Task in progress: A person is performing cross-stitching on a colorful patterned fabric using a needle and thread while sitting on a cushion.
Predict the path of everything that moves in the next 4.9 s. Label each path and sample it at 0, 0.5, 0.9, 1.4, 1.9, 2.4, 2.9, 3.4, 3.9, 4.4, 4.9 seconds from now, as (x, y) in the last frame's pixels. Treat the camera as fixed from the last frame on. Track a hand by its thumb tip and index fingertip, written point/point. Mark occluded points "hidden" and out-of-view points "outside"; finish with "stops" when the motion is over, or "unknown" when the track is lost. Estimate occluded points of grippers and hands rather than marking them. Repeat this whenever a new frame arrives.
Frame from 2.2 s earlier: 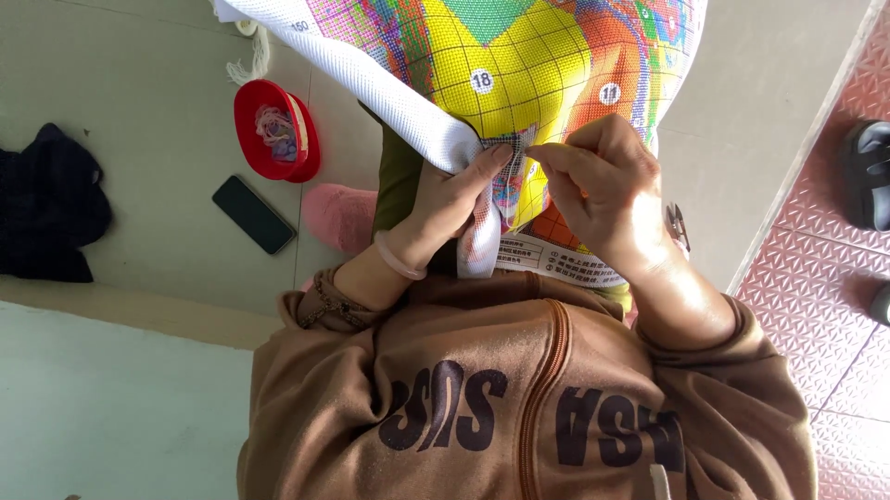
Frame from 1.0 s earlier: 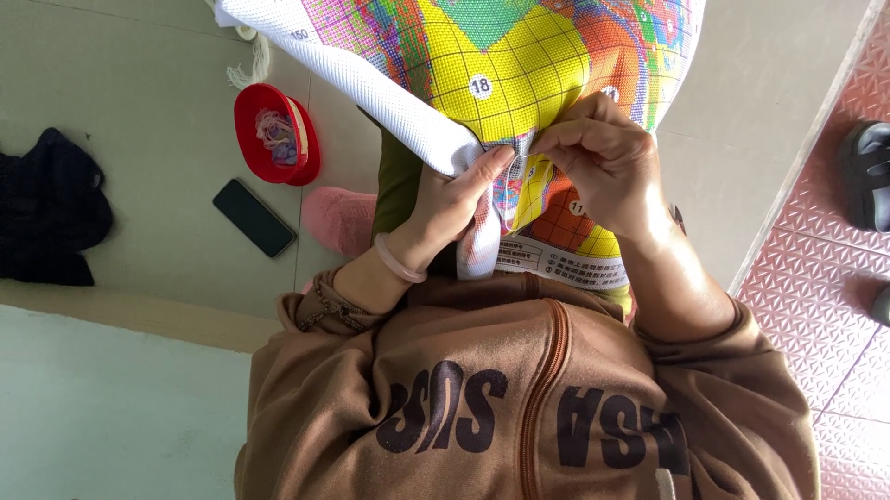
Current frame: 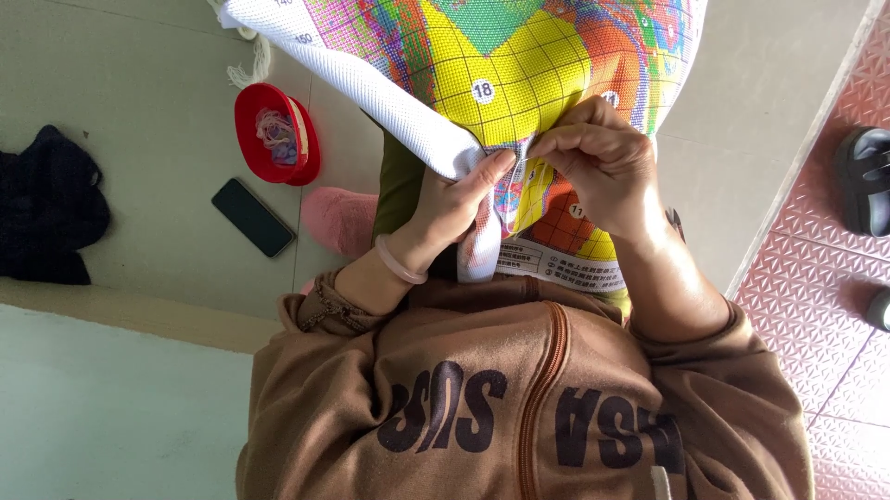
sewing needle with pale thread: (523, 157) (524, 156) (525, 155) (513, 152) (579, 162) (523, 159) (527, 158) (527, 156) (508, 157) (588, 237) (573, 384)
left hand: (503, 165)/(507, 158) (507, 160)/(512, 148) (511, 152)/(519, 133) (509, 155)/(512, 154) (506, 160)/(512, 160) (513, 151)/(519, 150) (521, 142)/(529, 136) (496, 162)/(505, 146) (514, 145)/(522, 129) (498, 154)/(495, 140) (505, 155)/(502, 138)
right hand: (539, 141)/(535, 149) (539, 140)/(535, 147) (541, 151)/(537, 150) (551, 151)/(540, 159) (600, 166)/(592, 163) (558, 161)/(544, 163) (554, 151)/(543, 154) (547, 141)/(537, 146) (522, 168)/(516, 157) (637, 241)/(651, 228) (676, 403)/(639, 393)

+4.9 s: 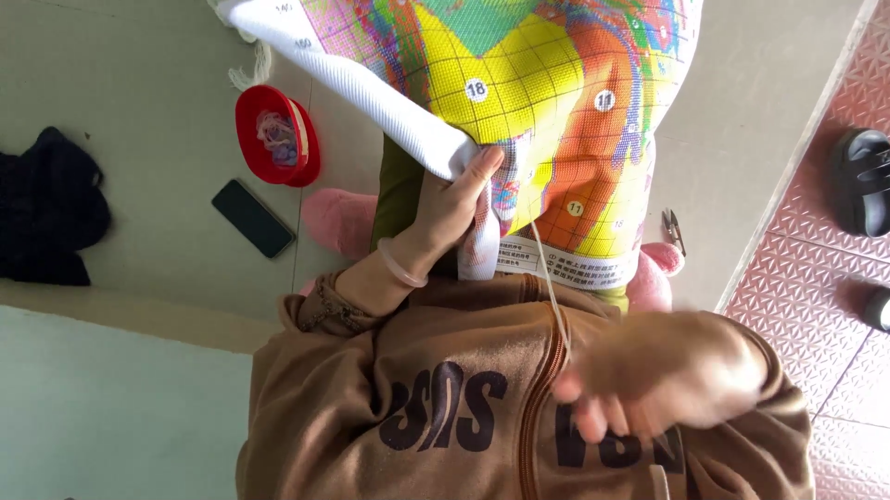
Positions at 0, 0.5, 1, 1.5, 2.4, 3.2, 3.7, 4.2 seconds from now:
sewing needle with pale thread: (562, 378) (618, 183) (580, 480) (517, 161) stops
left hand: (497, 155)/(494, 138) (508, 151)/(509, 130) (507, 150)/(508, 129) (508, 145)/(509, 129) (482, 173)/(478, 159) (486, 166)/(482, 167) (493, 163)/(491, 151) (483, 176)/(482, 166)
right hand: (660, 395)/(625, 387) (585, 201)/(596, 197) (563, 192)/(560, 191) (553, 167)/(535, 165) (544, 161)/(531, 160) (548, 170)/(530, 168) (541, 163)/(532, 166) (541, 146)/(530, 151)

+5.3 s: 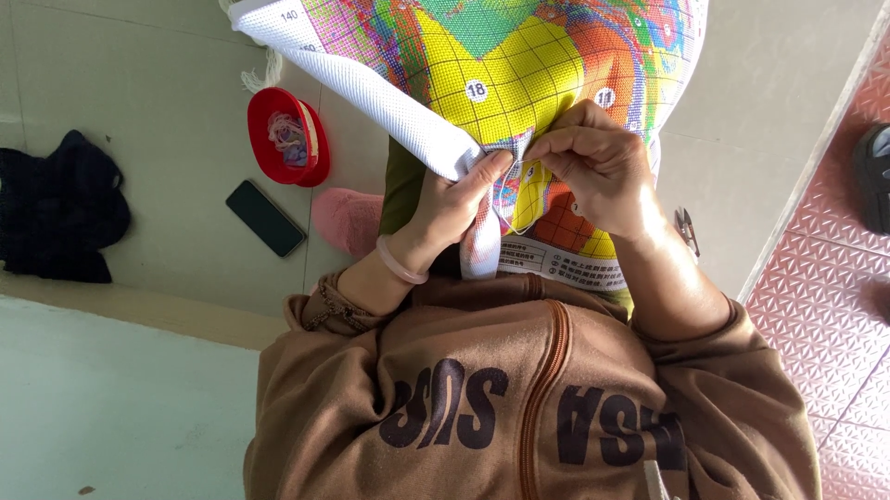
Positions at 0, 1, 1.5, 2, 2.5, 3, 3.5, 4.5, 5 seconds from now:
sewing needle with pale thread: (520, 160) (641, 172) (675, 146) (519, 161) (520, 160) (522, 161) (514, 163) hidden (521, 165)
left hand: (500, 166)/(503, 152) (495, 158)/(501, 136) (494, 155)/(467, 189) (502, 156)/(510, 151) (497, 162)/(508, 152) (497, 165)/(503, 153) (505, 156)/(514, 146) (504, 165)/(473, 196) (507, 148)/(516, 143)
right hand: (540, 146)/(530, 153) (673, 142)/(662, 161) (792, 152)/(723, 126) (552, 165)/(537, 162) (552, 162)/(538, 161) (545, 144)/(534, 152) (533, 157)/(521, 157) (879, 246)/(779, 203) (553, 172)/(536, 170)

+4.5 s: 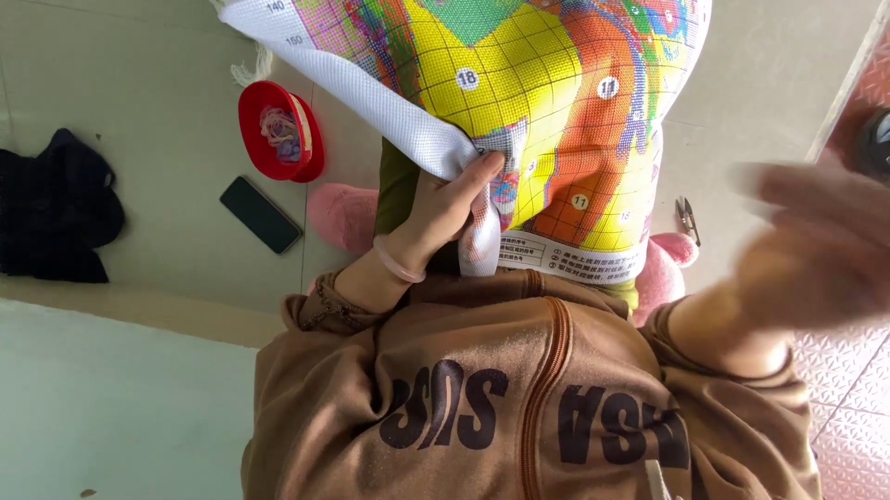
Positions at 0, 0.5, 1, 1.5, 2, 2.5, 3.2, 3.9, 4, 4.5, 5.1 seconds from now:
sewing needle with pale thread: hidden (516, 161) (510, 157) (517, 156) (518, 157) (516, 158) (537, 173) (566, 384) (548, 291) (511, 156) (516, 157)
left hand: (498, 161)/(467, 193) (501, 144)/(510, 138) (501, 151)/(506, 123) (494, 165)/(497, 146) (499, 160)/(503, 153) (496, 161)/(502, 145) (493, 165)/(486, 135) (491, 148)/(491, 129) (502, 150)/(490, 120) (510, 138)/(503, 122) (514, 141)/(497, 111)
right hand: (887, 243)/(782, 197) (548, 168)/(531, 166) (547, 164)/(529, 160) (542, 139)/(532, 144) (538, 145)/(529, 148) (533, 145)/(527, 149) (526, 203)/(534, 201) (621, 431)/(606, 428) (557, 311)/(548, 314) (550, 161)/(530, 163) (545, 155)/(531, 156)

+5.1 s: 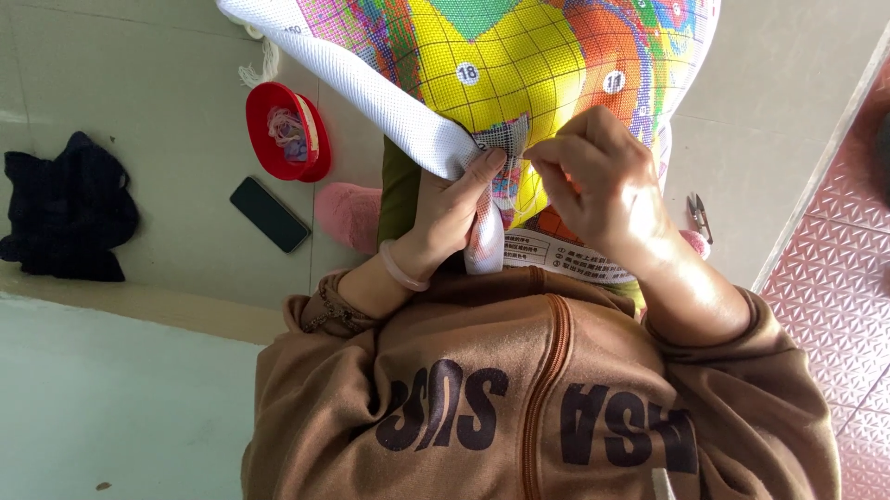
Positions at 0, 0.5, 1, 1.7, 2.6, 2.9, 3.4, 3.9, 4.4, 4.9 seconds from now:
sewing needle with pale thread: (520, 156) (522, 157) (522, 158) (509, 157) (480, 439) (568, 270) (535, 175) (515, 159) (514, 158) (521, 158)
left hand: (518, 139)/(501, 109) (504, 150)/(500, 124) (507, 146)/(507, 121) (511, 143)/(512, 126) (496, 151)/(495, 128) (510, 160)/(499, 126) (513, 154)/(502, 121) (509, 151)/(503, 125) (505, 148)/(504, 123) (513, 147)/(506, 122)
right hand: (550, 153)/(535, 154) (548, 139)/(536, 147) (549, 141)/(536, 148) (528, 157)/(514, 148) outside/(501, 499) (599, 325)/(583, 324) (559, 166)/(544, 173) (548, 160)/(535, 167) (546, 163)/(534, 162) (546, 147)/(535, 152)

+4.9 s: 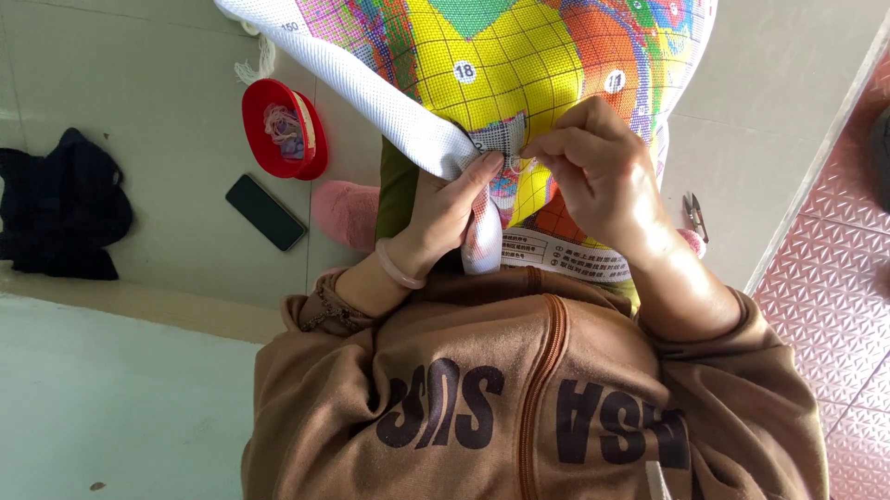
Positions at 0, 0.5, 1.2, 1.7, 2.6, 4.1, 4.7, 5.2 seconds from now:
sewing needle with pale thread: (517, 156) (516, 158) (505, 176) (509, 169) (514, 159) (495, 162) (506, 164) (515, 165)
left hand: (509, 145)/(502, 120) (509, 153)/(499, 123) (508, 158)/(507, 136) (502, 159)/(504, 136) (509, 149)/(511, 128) (500, 153)/(506, 140) (503, 154)/(507, 142) (508, 152)/(504, 127)
right hand: (543, 144)/(532, 150) (540, 142)/(530, 147) (525, 202)/(500, 194) unknown

